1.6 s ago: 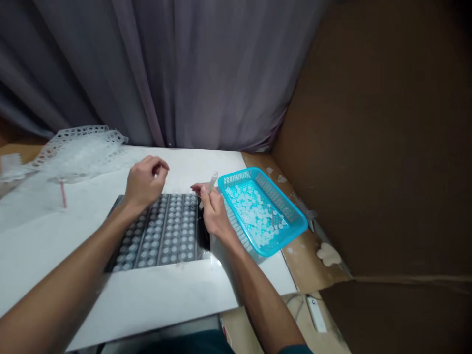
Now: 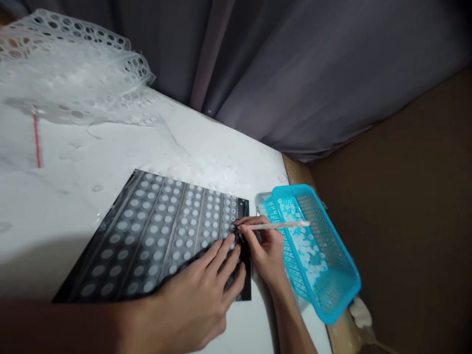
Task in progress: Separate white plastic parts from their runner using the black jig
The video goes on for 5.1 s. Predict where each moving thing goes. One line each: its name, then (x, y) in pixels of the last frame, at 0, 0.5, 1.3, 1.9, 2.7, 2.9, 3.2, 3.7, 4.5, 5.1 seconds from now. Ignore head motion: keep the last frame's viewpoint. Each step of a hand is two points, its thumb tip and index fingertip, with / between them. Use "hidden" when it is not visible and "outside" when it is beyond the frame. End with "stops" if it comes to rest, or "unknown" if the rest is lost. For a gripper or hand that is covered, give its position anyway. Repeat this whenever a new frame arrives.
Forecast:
long thin metal tweezers: (274, 226) (270, 258) (269, 264) (280, 238) (278, 246) (279, 249) (279, 247) (276, 269) (275, 273) (276, 263)
left hand: (234, 309)/(246, 265) (235, 310)/(245, 265) (234, 312)/(243, 267) (233, 311)/(244, 263) (231, 319)/(245, 280) (230, 320)/(243, 281) (228, 320)/(243, 281) (230, 318)/(243, 281) (228, 319)/(243, 281) (226, 320)/(242, 283)
right hand: (244, 225)/(242, 230) (242, 238)/(234, 240) (242, 241)/(231, 236) (247, 224)/(243, 225) (241, 241)/(242, 248) (240, 243)/(241, 248) (241, 243)/(242, 248) (240, 250)/(234, 250) (239, 248)/(238, 253) (244, 237)/(241, 238)

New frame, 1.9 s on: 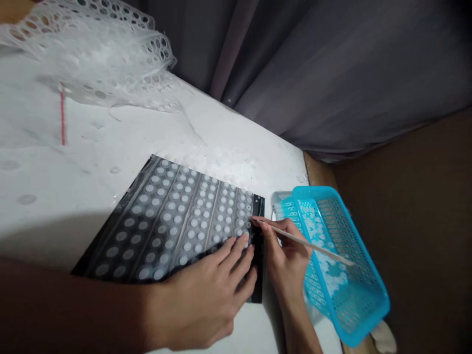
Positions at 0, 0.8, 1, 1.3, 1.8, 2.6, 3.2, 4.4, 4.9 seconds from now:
long thin metal tweezers: (302, 242) (299, 251) (301, 255) (301, 252) (295, 276) (294, 280) (295, 269) (297, 277) (302, 295)
left hand: (243, 312)/(258, 264) (241, 321)/(258, 282) (240, 321)/(256, 283) (238, 321)/(256, 283) (241, 319)/(255, 282) (237, 320)/(255, 283) (235, 320)/(254, 285) (238, 330)/(250, 307) (236, 346)/(245, 328)
right hand: (263, 222)/(259, 223) (257, 240)/(257, 247) (255, 242)/(256, 248) (256, 242)/(257, 247) (255, 249)/(248, 249) (253, 247)/(252, 252) (259, 236)/(255, 237) (263, 249)/(260, 254) (262, 273)/(262, 280)

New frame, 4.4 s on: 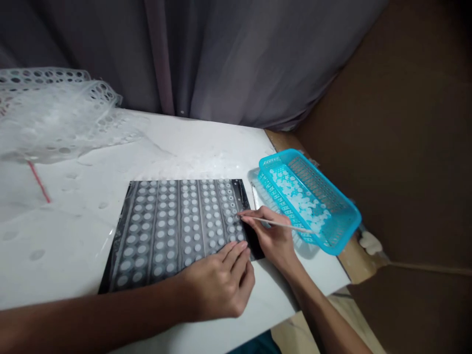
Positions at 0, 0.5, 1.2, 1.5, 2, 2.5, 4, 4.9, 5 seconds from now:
long thin metal tweezers: (275, 223) (281, 233) (277, 259) (278, 236) (288, 246) (287, 263) (285, 292) (302, 269) (296, 271)
left hand: (248, 282)/(252, 262) (248, 291)/(252, 276) (247, 293)/(250, 276) (247, 293)/(249, 276) (248, 295)/(249, 277) (249, 294)/(250, 276) (249, 301)/(248, 291) stops
right hand: (245, 215)/(245, 221) (248, 232)/(251, 237) (247, 240)/(240, 242) (247, 227)/(242, 231) (254, 240)/(258, 249) (250, 245)/(244, 251) (250, 257)/(243, 263) (258, 256)/(259, 262) (253, 257)/(253, 262)

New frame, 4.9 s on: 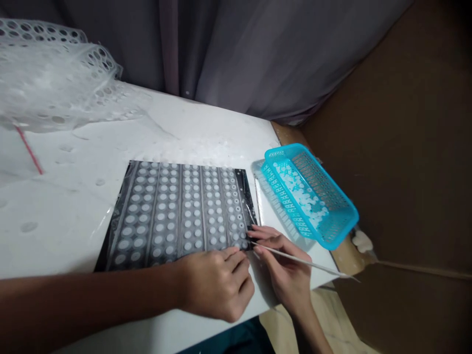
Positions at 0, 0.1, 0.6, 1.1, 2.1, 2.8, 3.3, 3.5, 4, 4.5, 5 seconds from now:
long thin metal tweezers: (302, 261) (295, 262) (297, 263) (298, 273) (280, 282) (299, 289) (286, 289) (280, 295) (309, 279) (293, 287) (291, 282)
right hand: (258, 245)/(259, 251) (253, 246)/(253, 251) (253, 243)/(251, 243) (252, 247)/(251, 246) (251, 246)/(245, 248) (256, 257)/(253, 259) (254, 259)/(247, 259) (257, 260)/(245, 262) (262, 245)/(263, 254) (247, 259)/(242, 262) (248, 260)/(243, 261)

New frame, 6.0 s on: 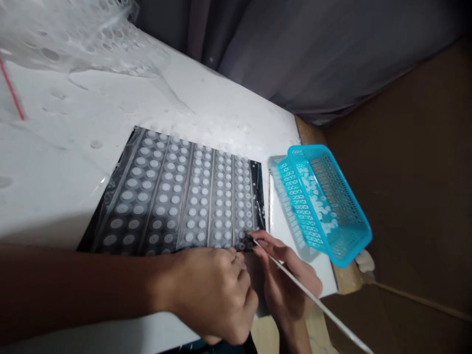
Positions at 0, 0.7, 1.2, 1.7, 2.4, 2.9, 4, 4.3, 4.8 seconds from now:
long thin metal tweezers: (310, 295) (302, 294) (303, 289) (304, 274) (278, 288) (310, 263) (292, 279) (288, 275) (309, 247)
left hand: (241, 309)/(242, 286) (246, 297)/(243, 287) (243, 312)/(242, 292) (247, 302)/(238, 295) (243, 304)/(241, 283) (243, 303)/(244, 285) (248, 290)/(244, 281) (247, 291)/(244, 280) (247, 306)/(247, 281)
right hand: (257, 244)/(255, 248) (253, 250)/(248, 253) (254, 241)/(247, 238) (252, 237)/(252, 239) (246, 237)/(239, 238) (256, 225)/(254, 227) (249, 238)/(245, 240) (249, 235)/(241, 233) (257, 222)/(256, 227)

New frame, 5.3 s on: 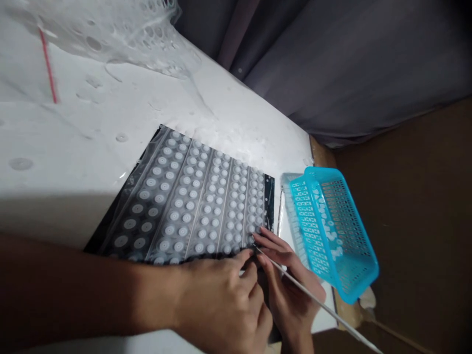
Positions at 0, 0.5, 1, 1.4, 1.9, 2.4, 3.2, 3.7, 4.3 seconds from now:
long thin metal tweezers: (316, 300) (294, 298) (293, 299) (314, 297) (314, 303) (307, 298) (280, 294) (305, 283) (302, 281)
left hand: (260, 321)/(259, 300) (260, 316)/(256, 298) (261, 319)/(256, 297) (260, 320)/(257, 297) (260, 312)/(254, 290) (253, 307)/(252, 292) (259, 310)/(254, 295) stops
right hand: (259, 257)/(259, 254) (260, 259)/(254, 258) (261, 253)/(256, 247) (267, 252)/(267, 254) (260, 256)/(259, 254) (267, 249)/(263, 246) (257, 249)/(250, 248) (264, 229)/(262, 233) (258, 232)/(255, 233)

